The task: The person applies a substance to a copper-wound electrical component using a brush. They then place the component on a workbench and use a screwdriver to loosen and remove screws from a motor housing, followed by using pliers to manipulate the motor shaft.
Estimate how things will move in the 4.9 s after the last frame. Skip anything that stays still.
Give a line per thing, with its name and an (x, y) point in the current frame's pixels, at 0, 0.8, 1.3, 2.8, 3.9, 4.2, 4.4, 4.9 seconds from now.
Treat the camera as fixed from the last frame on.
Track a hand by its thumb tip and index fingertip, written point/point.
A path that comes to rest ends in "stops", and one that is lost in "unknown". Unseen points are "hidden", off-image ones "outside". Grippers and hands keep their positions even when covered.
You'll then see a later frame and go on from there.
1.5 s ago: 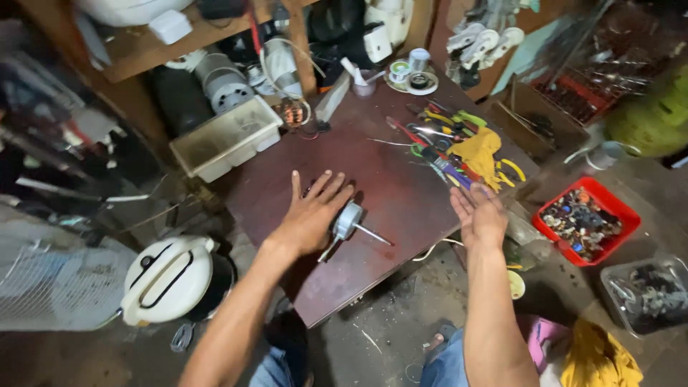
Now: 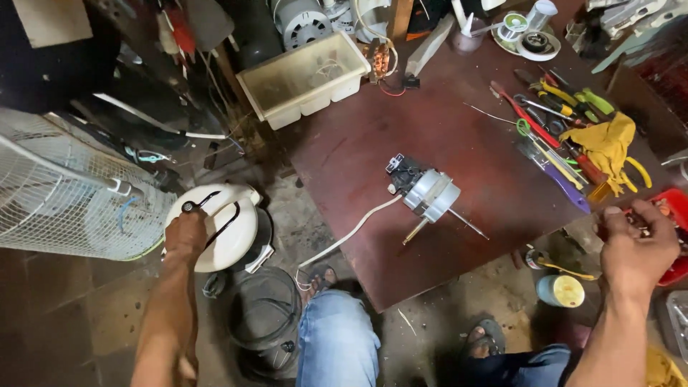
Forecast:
silver fan motor with shaft and white cord: (430, 193) (430, 193) (430, 193) (434, 191) (467, 188) (463, 184) stops
black cooker with white lid: (218, 228) (138, 333) (129, 352) hidden hidden hidden hidden hidden
small yellow cloth: (606, 145) (606, 145) (606, 145) (606, 145) (498, 222) (559, 174) (593, 137) (589, 157)
left hand: (189, 231)/(199, 225) (99, 338)/(100, 338) (96, 365)/(83, 375) (429, 214)/(423, 169) (500, 232)/(470, 248) (478, 198)/(485, 175) (428, 182)/(429, 158) (378, 168)/(374, 148)
right hand: (613, 209)/(631, 204) (612, 209)/(631, 203) (610, 208)/(628, 203) (622, 212)/(631, 203) (514, 233)/(504, 210) (557, 190)/(561, 171) (588, 151)/(587, 142) (581, 139)/(578, 126)

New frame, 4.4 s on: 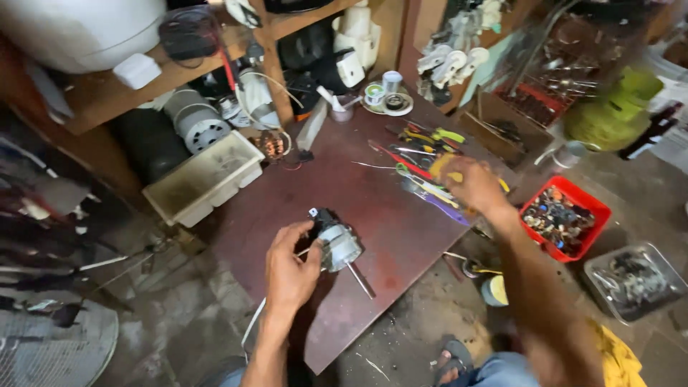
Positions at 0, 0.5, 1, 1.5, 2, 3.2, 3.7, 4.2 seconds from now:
small yellow cloth: (446, 168) (452, 182) stops
red-handled screwdriver: hidden hidden (445, 133) (406, 255) (386, 282) (406, 239) (392, 236) (392, 235)
left hand: (317, 243)/(313, 223) (273, 243)/(268, 226) (272, 232)/(264, 219) (341, 278)/(332, 232) (352, 257)/(346, 226) (307, 220)/(300, 207) (294, 225)/(288, 204) (281, 225)/(280, 208)
right hand: (444, 179)/(443, 172) (450, 166)/(447, 156) (449, 147)/(451, 136) (401, 263)/(402, 245) (387, 291)/(380, 274) (409, 256)/(407, 236) (394, 248)/(394, 233) (395, 246)/(396, 232)

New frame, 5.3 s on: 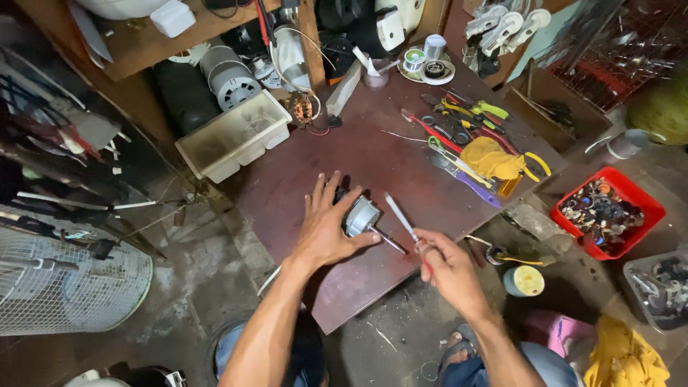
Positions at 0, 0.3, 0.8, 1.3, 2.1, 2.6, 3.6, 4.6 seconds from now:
red-handled screwdriver: (414, 236) (407, 248) (409, 260) (403, 238) (403, 223) (405, 223) (413, 232) (420, 232)
left hand: (381, 241)/(362, 190) (368, 232)/(367, 195) (361, 239)/(370, 200) (362, 240)/(372, 201) (323, 190)/(332, 168) (319, 188)/(331, 172) (352, 206)/(365, 199) (347, 209)/(368, 196)
right hand: (426, 248)/(414, 233) (411, 253)/(403, 237) (410, 245)/(398, 237) (402, 248)/(400, 236) (395, 227)/(407, 233) (398, 224)/(403, 229) (391, 225)/(394, 227) (394, 231)/(394, 224)

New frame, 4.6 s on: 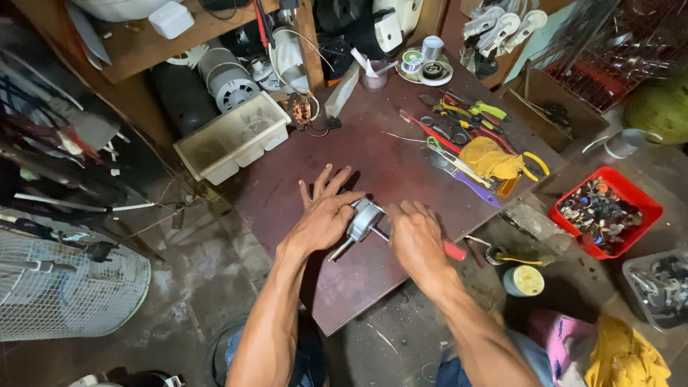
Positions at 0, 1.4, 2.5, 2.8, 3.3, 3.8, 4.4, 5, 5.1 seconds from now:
silver fan motor with shaft and white cord: (362, 218) (361, 219) (370, 216) (357, 216) (356, 215) (349, 209) (354, 208) (361, 207) (360, 207)
red-handled screwdriver: (419, 232) (396, 213) (419, 211) (429, 202) (442, 197) (395, 239) (392, 241) (397, 240) (393, 237)
left hand: (346, 210)/(367, 197) (361, 195)/(363, 199) (391, 190)/(390, 198) (349, 225)/(333, 222) (363, 243)/(334, 210) (358, 222)/(336, 199) (363, 224)/(343, 194) (359, 232)/(351, 197) (358, 230)/(350, 197)
right hand: (394, 232)/(393, 225) (374, 206)/(374, 209) (391, 198)/(384, 191) (412, 198)/(410, 192) (430, 192)/(430, 175) (398, 239)/(386, 221) (392, 245)/(383, 231) stops

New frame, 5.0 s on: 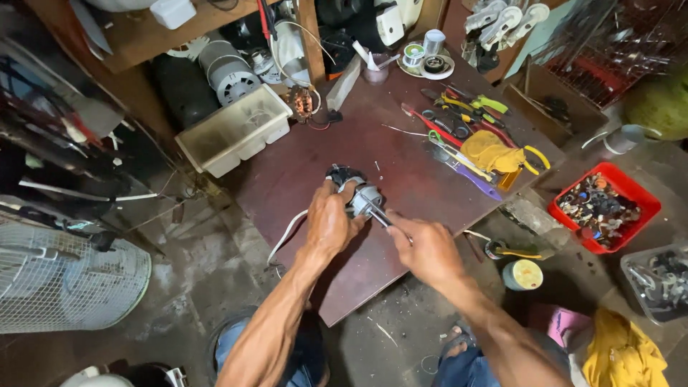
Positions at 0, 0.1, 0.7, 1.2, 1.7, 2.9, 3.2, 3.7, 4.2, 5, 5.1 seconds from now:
red-handled screwdriver: (398, 230) (394, 226) (421, 220) (421, 223) (424, 223) (431, 224) (433, 230) (409, 221) (414, 233) (403, 221) (403, 218)
left hand: (359, 222)/(351, 187) (359, 221)/(351, 187) (375, 229)/(354, 190) (372, 231)/(353, 190) (370, 233)/(355, 191) (368, 233)/(360, 193) (368, 233)/(358, 192) (372, 233)/(366, 193) (368, 238)/(359, 190) (373, 239)/(364, 195) (377, 240)/(368, 197)
right hand: (392, 231)/(386, 218) (391, 230)/(385, 219) (397, 216)/(405, 214) (388, 215)/(395, 207) (390, 219)/(395, 221) (390, 214)/(394, 206) (390, 216)/(395, 220) (380, 207)/(387, 211) (371, 220)/(375, 221) (380, 211)/(382, 211) (381, 217)/(383, 216)

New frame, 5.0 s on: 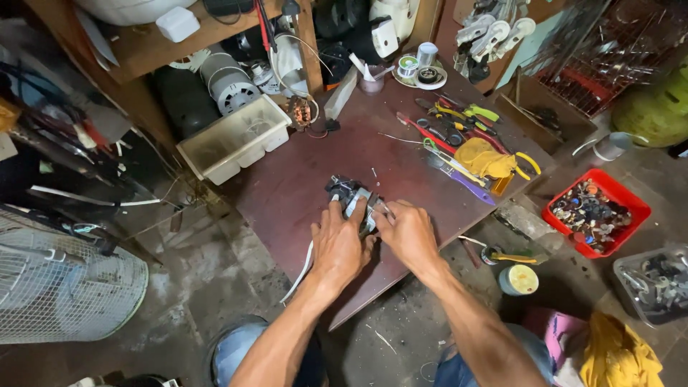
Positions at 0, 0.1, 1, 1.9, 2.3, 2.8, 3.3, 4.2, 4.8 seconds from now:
silver fan motor with shaft and white cord: (361, 206) (363, 206) (364, 208) (366, 213) (368, 209) (365, 207) (376, 195) (365, 207) (360, 220)
red-handled screwdriver: (400, 226) (400, 223) (403, 225) (412, 237) (414, 207) (407, 223) (423, 211) (456, 204) (423, 205)
small silver screw: hidden hidden hidden hidden (392, 198) (387, 177) stops
left hand: (371, 243)/(362, 200) (375, 244)/(366, 202) (383, 255)/(366, 201) (383, 253)/(360, 198) (380, 232)/(360, 194) (370, 223)/(363, 195) (382, 208)/(369, 180) (368, 229)/(349, 191) (363, 243)/(369, 201)
right hand: (377, 216)/(379, 216) (378, 222)/(380, 222) (375, 225)/(376, 223) (386, 234)/(390, 235) (395, 197)/(393, 195) (384, 214)/(382, 207) (400, 202)/(401, 194) (443, 175)/(441, 172) (414, 208)/(419, 196)

